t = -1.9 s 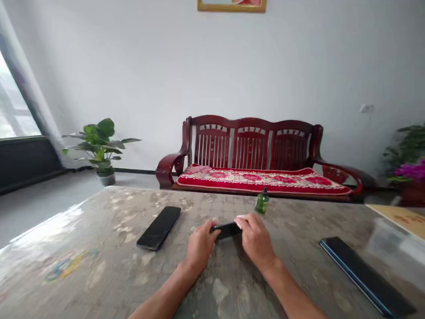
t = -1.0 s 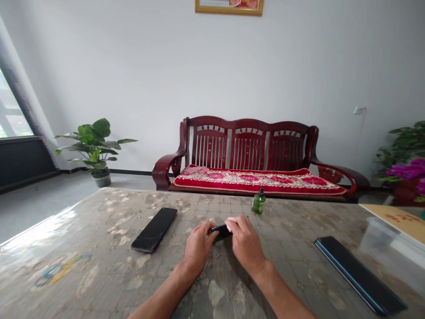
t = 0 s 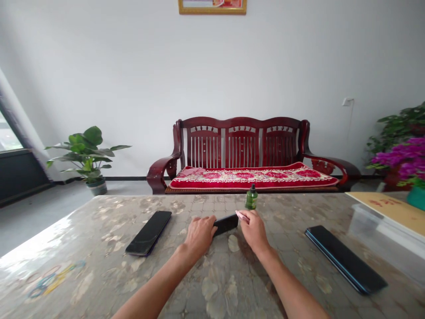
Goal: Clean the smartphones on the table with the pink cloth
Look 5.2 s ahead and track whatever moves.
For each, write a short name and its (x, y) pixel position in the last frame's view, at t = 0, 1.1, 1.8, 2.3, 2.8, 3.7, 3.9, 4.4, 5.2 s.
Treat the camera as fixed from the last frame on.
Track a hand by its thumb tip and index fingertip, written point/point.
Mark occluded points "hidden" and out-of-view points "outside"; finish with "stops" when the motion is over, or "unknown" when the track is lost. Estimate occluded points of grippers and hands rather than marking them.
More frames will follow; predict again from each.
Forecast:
black smartphone: (222, 225) (216, 221) (219, 239) (220, 241) (219, 242) (217, 244) (219, 243) stops
small pink cloth: (241, 215) (236, 214) (235, 215) (228, 225) (221, 233) (216, 233) (213, 223) (217, 225) (222, 229)
left hand: (215, 228)/(215, 229) (211, 224)/(212, 223) (221, 229)/(220, 233) (218, 242)/(224, 232) (215, 251)/(218, 233) (213, 268)/(219, 253) (214, 268)/(219, 252) (211, 265)/(219, 250) (212, 265)/(218, 252)
right hand: (243, 217)/(237, 213) (240, 218)/(229, 212) (236, 216)/(233, 213) (231, 228)/(225, 224) (226, 234)/(217, 234) (219, 234)/(213, 237) (217, 224)/(214, 230) (221, 227)/(215, 231) (223, 233)/(219, 232)

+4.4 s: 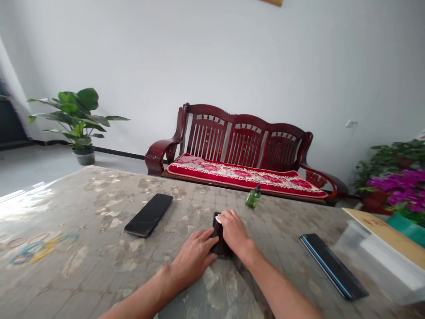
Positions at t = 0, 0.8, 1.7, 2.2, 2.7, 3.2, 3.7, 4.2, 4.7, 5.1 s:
small pink cloth: (218, 218) (224, 222) (227, 216) (220, 219) (217, 225) (216, 229) (216, 236) (217, 238) (221, 235) (223, 223)
left hand: (212, 256)/(220, 242) (212, 256)/(219, 244) (213, 256)/(220, 243) (212, 256)/(219, 243) (213, 257)/(220, 243) (214, 256)/(217, 247) (213, 255)/(216, 252) stops
right hand: (223, 220)/(216, 223) (224, 226)/(220, 225) (231, 218)/(224, 220) (224, 222)/(219, 225) (220, 226)/(216, 229) (219, 230)/(214, 234) (220, 236)/(214, 242) (222, 238)/(215, 244) (226, 236)/(219, 242) (227, 224)/(221, 228)

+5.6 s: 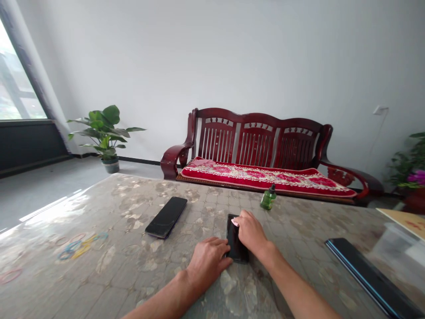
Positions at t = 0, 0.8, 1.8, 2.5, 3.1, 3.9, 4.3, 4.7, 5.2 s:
black smartphone: (236, 237) (234, 229) (235, 234) (241, 239) (240, 238) (240, 238) (240, 238) (245, 240) (242, 244)
small pink cloth: (235, 221) (230, 232) (236, 241) (242, 246) (242, 246) (242, 245) (242, 245) (246, 248) (249, 241)
left hand: (229, 258)/(230, 257) (228, 260)/(230, 258) (229, 258)/(229, 259) (233, 259)/(234, 260) (229, 259)/(235, 256) (225, 263)/(235, 253) (225, 261)/(235, 251) (235, 264)/(241, 261) (232, 242)/(251, 230)
right hand: (238, 222)/(233, 226) (236, 233)/(228, 239) (242, 241)/(235, 248) (247, 246)/(238, 250) (246, 247)/(237, 249) (248, 247)/(237, 248) (249, 248)/(236, 247) (247, 245)/(238, 250) (255, 246)/(243, 242)

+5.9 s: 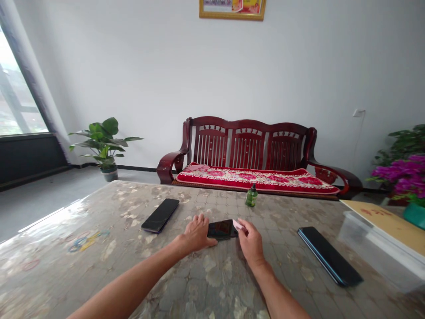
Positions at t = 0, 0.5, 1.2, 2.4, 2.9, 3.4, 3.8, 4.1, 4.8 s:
black smartphone: (220, 229) (218, 238) (217, 238) (221, 228) (219, 228) (213, 233) (216, 228) (220, 225) (310, 226)
small pink cloth: (238, 225) (223, 237) (228, 221) (246, 226) stops
left hand: (214, 242)/(208, 226) (212, 258)/(210, 241) (215, 259)/(210, 242) (213, 245)/(208, 236) (208, 236)/(209, 228) (214, 235)/(209, 241) (219, 237)/(220, 234) (223, 246)/(223, 244) (213, 243)/(220, 235)
right hand: (241, 229)/(236, 220) (229, 237)/(221, 240) (232, 221)/(225, 224) (232, 247)/(223, 246) (229, 246)/(221, 243) (230, 253)/(217, 241) (218, 234)/(218, 223) (210, 230)/(222, 212) (302, 231)/(314, 222)

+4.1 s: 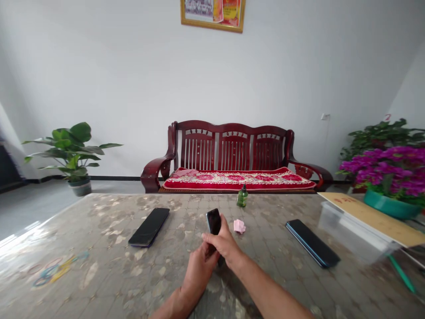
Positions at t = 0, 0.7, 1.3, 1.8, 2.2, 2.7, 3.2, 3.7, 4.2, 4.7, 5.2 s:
black smartphone: (215, 229) (296, 219) (300, 228) (301, 229) (314, 240) stops
black smartphone: (149, 226) (149, 226) (149, 226) (149, 226) (149, 226) (149, 226) (155, 220) (156, 222) (187, 225) (220, 237) (219, 238)
left hand: (219, 250)/(219, 247) (209, 248)/(215, 239) (210, 250)/(218, 244) (210, 252)/(219, 248) (209, 251)/(218, 247) (184, 233)/(186, 219) (163, 227)/(153, 214) (159, 227)/(153, 218) (188, 236)/(182, 215) (219, 253)/(215, 227) (223, 253)/(219, 236)
right hand: (205, 235)/(216, 215) (290, 225)/(299, 215) (294, 234)/(306, 224) (293, 236)/(305, 230) (255, 227)/(255, 216) (237, 227)/(239, 224) (236, 227)/(237, 221) (240, 228)/(237, 218) (239, 224)/(238, 215) (240, 224)/(237, 216) (232, 226)/(229, 225)

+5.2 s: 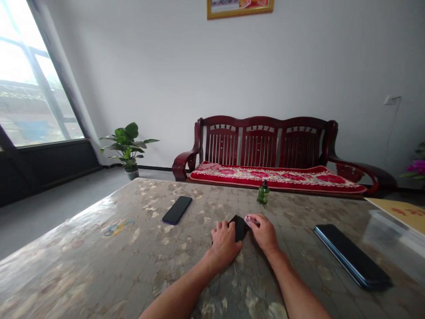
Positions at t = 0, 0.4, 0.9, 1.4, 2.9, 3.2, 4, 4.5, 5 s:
small pink cloth: (250, 221) (243, 224) (237, 224) (234, 225) (229, 219) (231, 232) (228, 221) (228, 216) (230, 222)
black smartphone: (235, 229) (232, 242) (232, 242) (234, 243) (233, 245) (234, 241) (229, 240) stops
left hand: (238, 243)/(236, 227) (231, 271)/(234, 241) (227, 265)/(234, 248) (232, 268)/(237, 251) (234, 270)/(238, 252) (235, 269)/(238, 251) (231, 270)/(235, 248) stops
right hand: (249, 219)/(246, 218) (244, 223)/(241, 224) (240, 225)/(235, 226) (244, 226)/(236, 229) (237, 223)/(233, 227) (241, 238)/(235, 241) (237, 227)/(231, 229) (237, 222)/(231, 224) (240, 228)/(233, 230)

